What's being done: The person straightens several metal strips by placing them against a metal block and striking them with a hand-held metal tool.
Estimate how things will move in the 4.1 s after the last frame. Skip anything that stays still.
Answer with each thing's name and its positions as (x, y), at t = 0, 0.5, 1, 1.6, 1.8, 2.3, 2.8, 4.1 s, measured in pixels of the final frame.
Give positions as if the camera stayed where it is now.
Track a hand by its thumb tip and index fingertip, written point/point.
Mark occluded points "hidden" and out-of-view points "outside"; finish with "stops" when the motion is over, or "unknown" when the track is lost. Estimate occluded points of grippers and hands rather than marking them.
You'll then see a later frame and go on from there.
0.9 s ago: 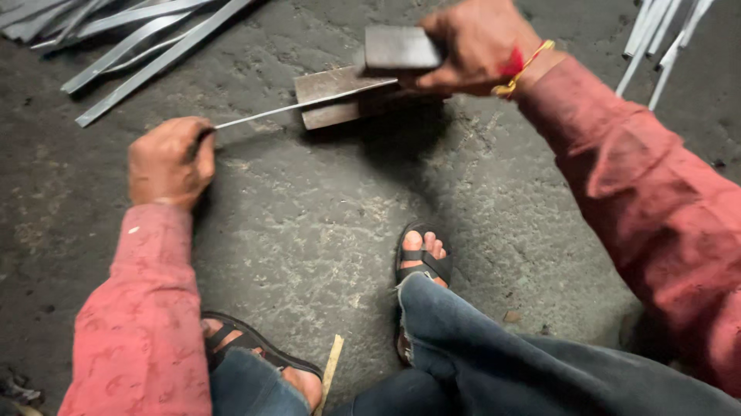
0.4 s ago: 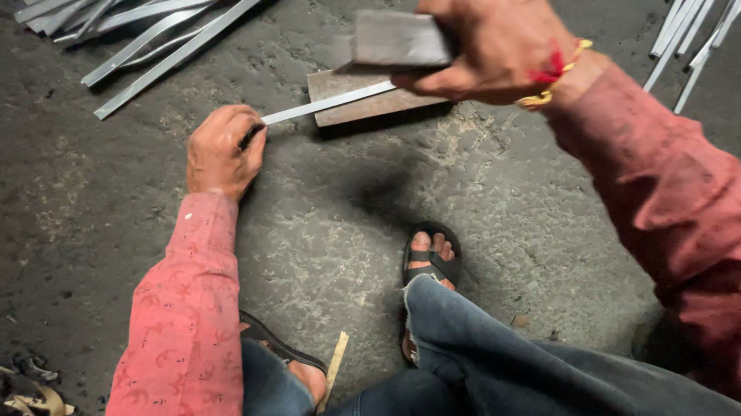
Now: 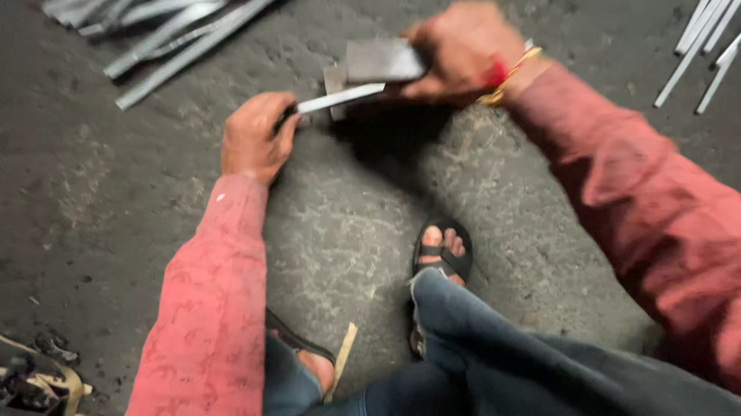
dark steel striking tool: (389, 61) (364, 103) (352, 105) (459, 192) (465, 192) (379, 66) (439, 34) (447, 73)
straight silver metal strip: (380, 88) (431, 83) (470, 70) (426, 84) (423, 89) (412, 92) (402, 94) (373, 98)
left hand: (300, 121)/(298, 107) (315, 120)/(309, 66) (272, 104)/(257, 70) (313, 116)/(307, 115) (309, 112)/(304, 108) (309, 118)/(304, 113) (297, 124)/(292, 121) (266, 127)/(262, 129)
right hand: (400, 99)/(409, 63) (379, 119)/(385, 85) (368, 121)/(378, 92) (461, 216)/(469, 193) (470, 218)/(479, 197) (391, 100)/(409, 66) (437, 80)/(446, 28) (457, 98)/(474, 71)

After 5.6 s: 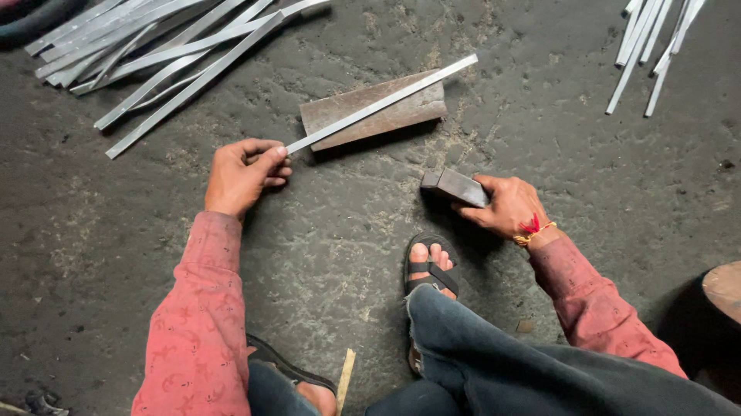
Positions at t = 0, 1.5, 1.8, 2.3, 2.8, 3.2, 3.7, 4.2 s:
dark steel striking tool: (457, 188) (462, 201) (459, 203) (459, 200) (400, 98) (396, 98) (439, 215) (458, 243)
straight silver metal strip: (380, 105) (384, 107) (384, 103) (381, 107) (374, 123) (370, 117) (382, 84) outside
left hand: (278, 150)/(283, 149) (288, 158)/(284, 149) (291, 160)/(287, 152) (283, 164)/(285, 154) (273, 168)/(277, 157) (269, 167)/(271, 158) (304, 174)/(307, 169) (509, 133)/(493, 112)
right hand: (460, 210)/(469, 189) (463, 219)/(473, 199) (462, 224)/(471, 203) (460, 219)/(470, 202) (398, 129)/(423, 101) (393, 122)/(415, 91) (438, 236)/(453, 210) (458, 261)/(469, 241)

